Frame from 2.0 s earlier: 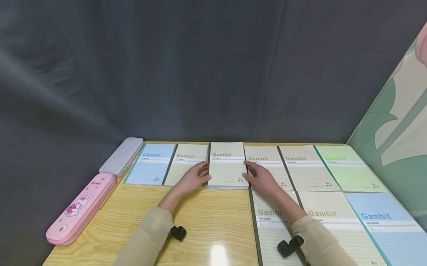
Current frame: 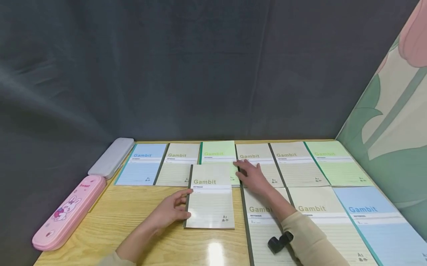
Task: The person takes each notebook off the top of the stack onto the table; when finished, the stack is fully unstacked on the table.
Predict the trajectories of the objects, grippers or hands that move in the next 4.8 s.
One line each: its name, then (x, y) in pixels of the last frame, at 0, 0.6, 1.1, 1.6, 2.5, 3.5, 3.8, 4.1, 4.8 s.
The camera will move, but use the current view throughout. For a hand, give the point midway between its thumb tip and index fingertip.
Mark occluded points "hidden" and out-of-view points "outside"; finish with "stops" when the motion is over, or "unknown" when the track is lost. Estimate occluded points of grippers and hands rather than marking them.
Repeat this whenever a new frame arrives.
beige Gambit notebook: (211, 195) (219, 219) (222, 224) stops
green Gambit notebook: (219, 160) (219, 160) (219, 160) (219, 160) (219, 160) (217, 162) (217, 162) (215, 164) (203, 179)
left hand: (197, 202) (203, 229) (206, 233) (200, 207) (205, 171) (206, 170) (205, 170) (203, 171) (189, 187)

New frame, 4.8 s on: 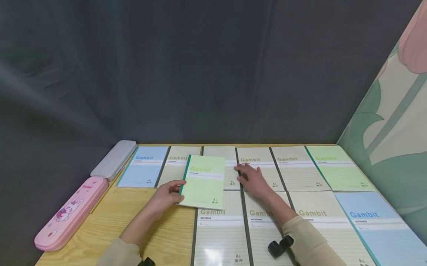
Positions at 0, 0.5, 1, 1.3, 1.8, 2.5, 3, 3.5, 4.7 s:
green Gambit notebook: (204, 181) (194, 197) (183, 210) (177, 217) (171, 223) (172, 223) (175, 226) stops
left hand: (190, 190) (179, 208) (166, 223) (158, 230) (151, 238) (152, 241) (156, 225) (170, 197) (205, 174)

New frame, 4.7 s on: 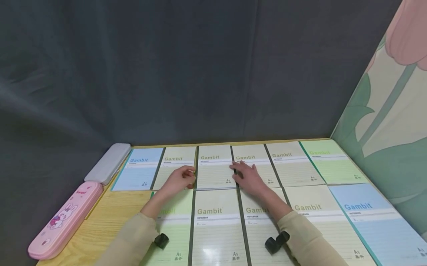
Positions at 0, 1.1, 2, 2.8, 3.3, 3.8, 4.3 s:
beige Gambit notebook: (216, 166) (215, 164) (204, 167) (183, 188) (162, 203) (139, 220) (123, 225)
left hand: (200, 174) (205, 171) (192, 171) (169, 194) (148, 213) (125, 230) (108, 238)

